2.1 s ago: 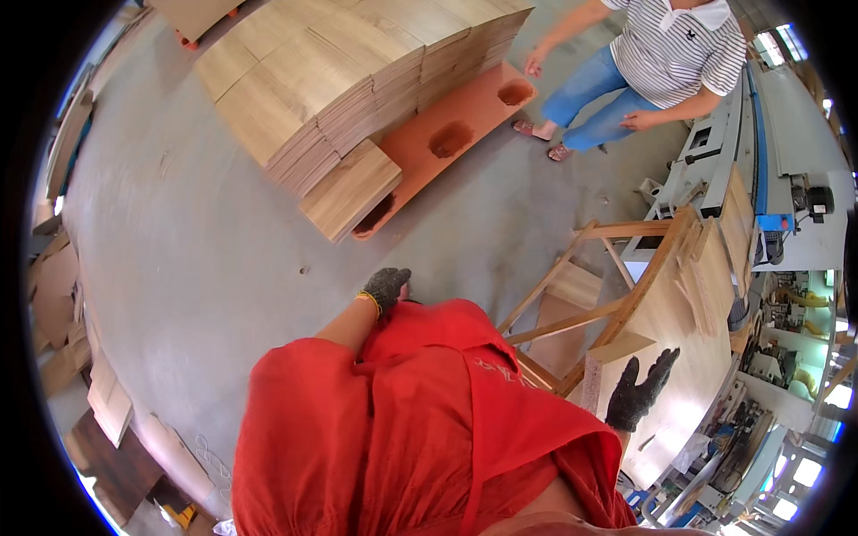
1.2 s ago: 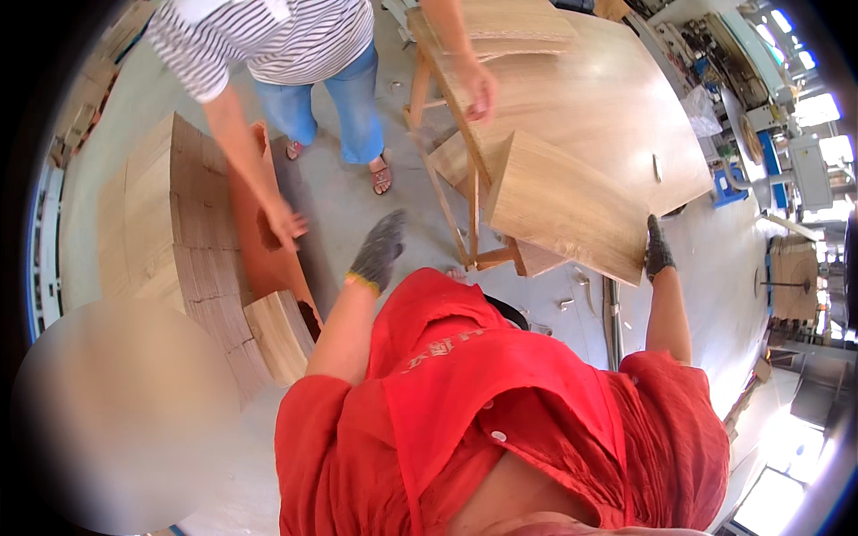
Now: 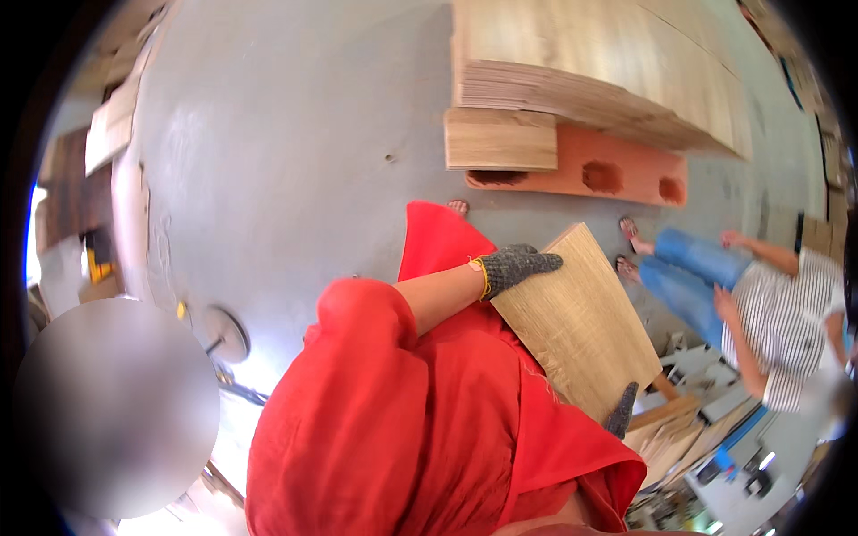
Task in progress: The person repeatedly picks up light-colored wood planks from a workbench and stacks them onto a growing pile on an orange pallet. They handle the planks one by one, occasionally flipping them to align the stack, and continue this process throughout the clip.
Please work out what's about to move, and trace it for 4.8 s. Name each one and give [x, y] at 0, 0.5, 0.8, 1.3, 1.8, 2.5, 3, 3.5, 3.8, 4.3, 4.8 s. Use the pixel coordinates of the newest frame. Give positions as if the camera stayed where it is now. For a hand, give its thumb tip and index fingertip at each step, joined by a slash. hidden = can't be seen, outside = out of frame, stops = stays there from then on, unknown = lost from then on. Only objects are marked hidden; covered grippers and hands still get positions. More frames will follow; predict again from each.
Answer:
stack of light wood planks: [579, 322] [514, 196] [501, 168] [499, 145] [505, 141] stops
stack of light wood planks: [657, 455] [657, 455] [657, 455] [657, 455] [657, 455] [657, 455] [657, 455] [648, 462] [652, 452] [642, 386] [651, 375]
left hand: [557, 263]/[546, 271] [444, 172]/[448, 180] [436, 161]/[443, 170] [428, 146]/[437, 157] [423, 148]/[422, 171] [514, 190]/[502, 188] [687, 395]/[684, 392] [671, 443]/[668, 422] [675, 434]/[667, 421] [710, 386]/[695, 369] unknown
right hand: [635, 385]/[619, 375] [589, 212]/[587, 216] [560, 165]/[560, 167] [568, 152]/[568, 160] [568, 203]/[555, 202] [613, 362]/[621, 354] [619, 491]/[610, 500] [634, 493]/[621, 499] [641, 485]/[628, 479] [597, 485]/[595, 471] [546, 495]/[560, 477]

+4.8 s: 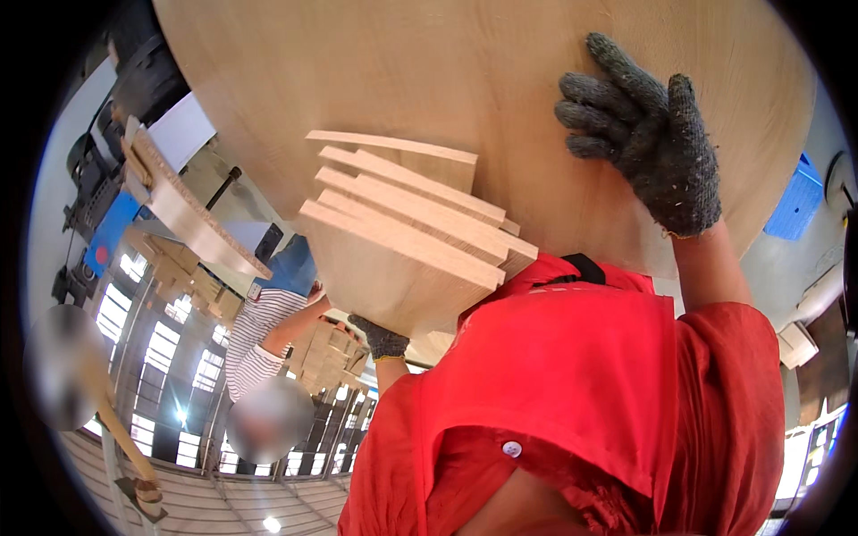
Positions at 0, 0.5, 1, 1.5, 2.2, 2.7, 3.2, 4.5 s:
stack of light wood planks: [428, 221] [423, 237] [442, 234] [398, 206] [404, 219] [519, 246] [513, 215] [564, 169]
right hand: [685, 74]/[593, 53] [456, 126]/[446, 53] [450, 265]/[397, 125] [539, 90]/[539, 18] [522, 80]/[523, 26] [596, 240]/[606, 202] [539, 319]/[524, 283] [565, 361]/[664, 299]

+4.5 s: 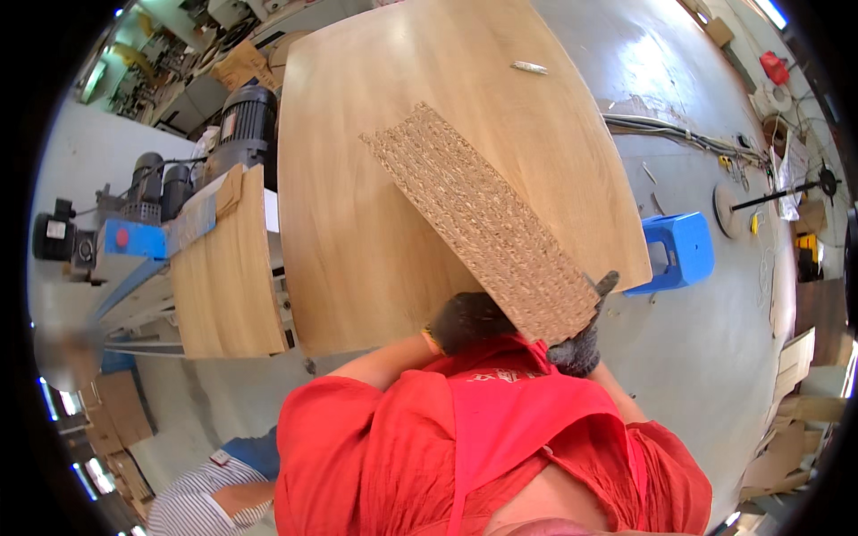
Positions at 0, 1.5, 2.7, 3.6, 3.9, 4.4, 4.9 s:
stack of light wood planks: [483, 225] [471, 270] [683, 329] [590, 430] [591, 437] [603, 424] [598, 429]
left hand: [508, 325]/[515, 313] [353, 228]/[374, 217] [679, 398]/[667, 384] [640, 420]/[630, 413] [641, 401]/[639, 395] [629, 398]/[605, 399] [679, 347]/[683, 344]
right hand: [557, 350]/[593, 273] [558, 335]/[592, 258] [597, 284]/[565, 284] [522, 461]/[519, 446] [518, 459]/[516, 442] [541, 457]/[531, 443] [598, 431]/[590, 444]

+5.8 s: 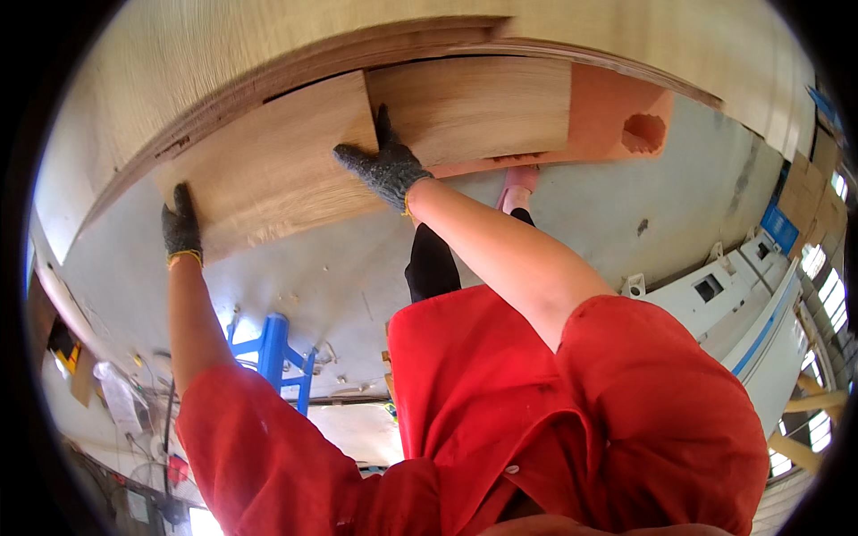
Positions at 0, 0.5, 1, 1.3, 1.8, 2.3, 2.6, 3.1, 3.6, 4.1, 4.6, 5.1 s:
stack of light wood planks: [268, 167] [330, 171] [330, 171] [330, 171] [330, 171] [330, 171] [330, 171] [330, 171] [330, 171] [330, 171] [330, 171] hidden
light wood plank: hidden hidden [628, 465] [628, 465] [628, 465] [623, 466] [605, 479] [578, 484] [562, 484] [569, 484] [567, 509] [568, 505]
light wood plank: hidden hidden hidden [660, 436] [660, 436] [660, 436] [660, 436] [646, 440] [597, 485] [563, 474] [559, 501] [559, 497]
left hand: [184, 185]/[174, 198] [301, 275]/[277, 265] [395, 280]/[392, 284] [495, 238]/[485, 239] [576, 240]/[580, 237] [647, 345]/[644, 332] [687, 416]/[691, 407] [659, 429]/[663, 418] [609, 472]/[613, 461] [572, 476]/[586, 457] [574, 489]/[591, 477] [582, 482]/[596, 470]
right hand: [339, 154]/[387, 111] [558, 257]/[563, 235] [573, 356]/[568, 347] [590, 405]/[594, 395] [605, 466]/[603, 447] [608, 462]/[605, 449] [582, 479]/[581, 465] [560, 486]/[559, 473] [551, 476]/[551, 465] [519, 482]/[516, 472] [531, 482]/[534, 473] [539, 487]/[549, 477]

